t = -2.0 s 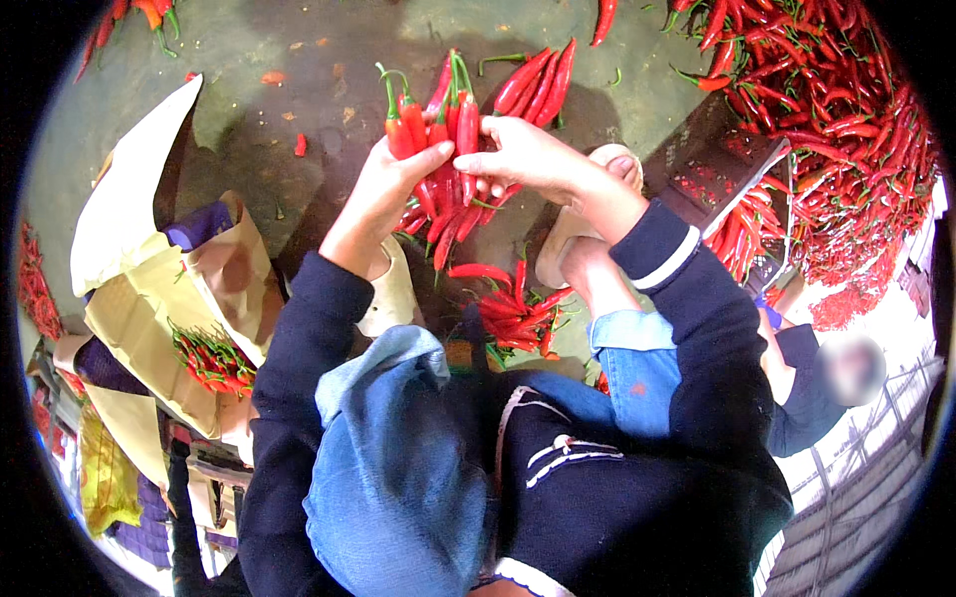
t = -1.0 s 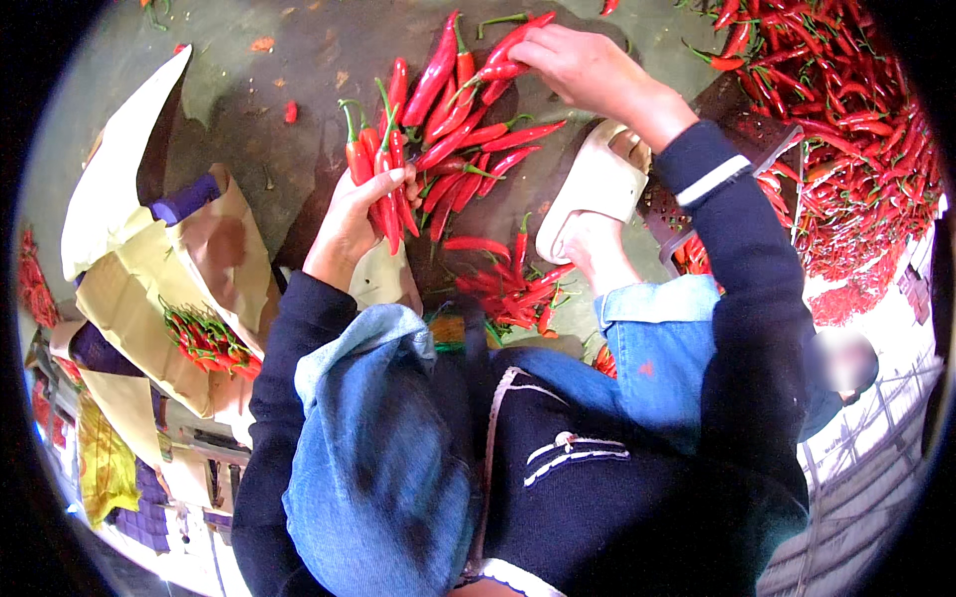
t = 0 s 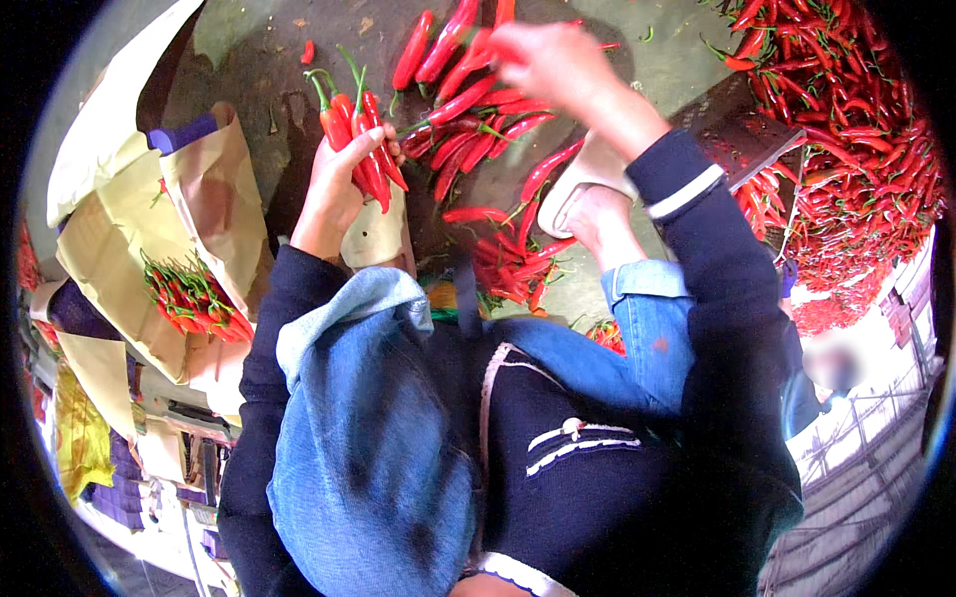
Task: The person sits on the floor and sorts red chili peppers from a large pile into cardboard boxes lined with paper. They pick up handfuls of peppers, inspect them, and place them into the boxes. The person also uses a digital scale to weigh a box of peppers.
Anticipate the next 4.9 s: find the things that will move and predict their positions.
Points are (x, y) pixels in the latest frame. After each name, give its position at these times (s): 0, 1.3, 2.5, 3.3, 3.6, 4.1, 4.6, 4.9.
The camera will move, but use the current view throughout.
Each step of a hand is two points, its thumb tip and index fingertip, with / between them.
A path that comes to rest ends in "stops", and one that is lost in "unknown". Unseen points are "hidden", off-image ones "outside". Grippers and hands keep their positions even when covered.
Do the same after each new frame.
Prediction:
bunch of red chili peppers with aligned stems: (360, 143) (576, 157) (313, 81) (358, 48) (391, 46) (490, 255) (213, 212) (176, 228)
plump red chili pepper: (448, 40) (448, 40) (448, 40) (458, 85) (542, 89) hidden hidden hidden
left hand: (376, 129)/(377, 116) (501, 82)/(517, 55) (339, 74)/(316, 39) (380, 54)/(350, 9) (404, 62)/(389, 10) (477, 276)/(490, 258) (227, 215)/(198, 179) (157, 227)/(151, 234)
right hand: (499, 67)/(496, 47) (570, 155)/(566, 148) (544, 68)/(573, 65) (478, 93)/(468, 70) outside (514, 246)/(507, 236) (543, 252)/(556, 248) (459, 198)/(466, 183)

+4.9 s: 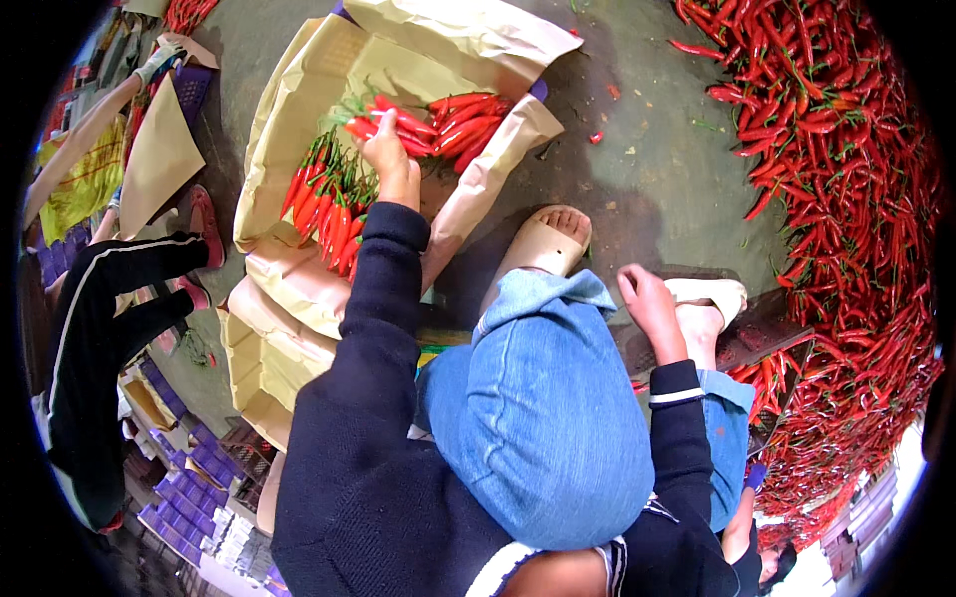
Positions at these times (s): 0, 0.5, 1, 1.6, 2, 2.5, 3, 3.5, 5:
bunch of red chili peppers with aligned stems: (397, 131) (401, 133) (406, 115) (383, 120) (408, 88) (445, 87) (451, 99) hidden (595, 120)
handful of red chili peppers: hidden hidden hidden hidden hidden hidden hidden (784, 91) (749, 158)
left hand: (389, 113)/(373, 111) (413, 130)/(394, 127) (416, 113)/(409, 108) (392, 117)/(385, 116) (442, 118)/(406, 96) (452, 112)/(420, 82) (435, 105)/(411, 79) (649, 61)/(653, 31) (734, 148)/(745, 135)
right hand: (621, 277)/(625, 272) (461, 105)/(464, 99) (454, 83)/(453, 79) (419, 142)/(411, 112) (434, 92)/(423, 74) (558, 131)/(552, 113) (758, 308)/(760, 301) (766, 230)/(766, 219) (743, 169)/(755, 151)

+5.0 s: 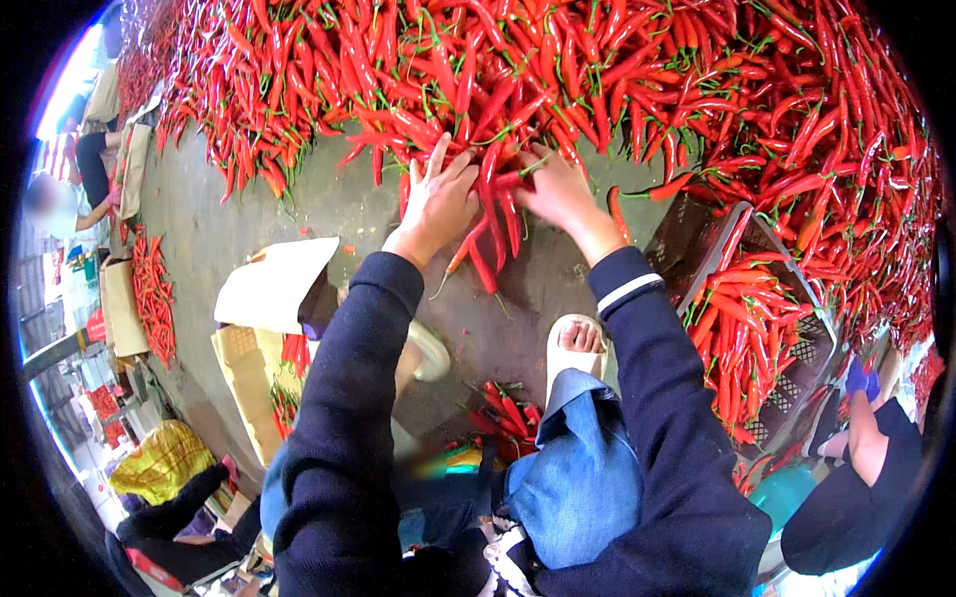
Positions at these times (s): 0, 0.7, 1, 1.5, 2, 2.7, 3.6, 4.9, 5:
handful of red chili peppers: hidden (585, 14) (581, 20) (571, 150) (479, 180) (479, 180) hidden hidden hidden
large handful of red chili peppers: hidden hidden hidden (393, 52) (391, 56) (388, 58) (530, 124) (507, 182) (507, 182)
left hand: (473, 197)/(474, 170) (546, 15)/outside (552, 40)/(533, 9) (542, 183)/(546, 140) (356, 59)/(323, 88) (395, 90)/(360, 71) (508, 86)/(486, 45) (578, 196)/(543, 180) (598, 186)/(561, 175)
right hand: (522, 188)/(524, 153) (610, 31)/(641, 22) (565, 47)/(613, 31) (599, 171)/(606, 147) (419, 26)/(451, 10) (396, 56)/(424, 44) (562, 64)/(560, 56) (640, 334)/(631, 321) (642, 243)/(615, 241)

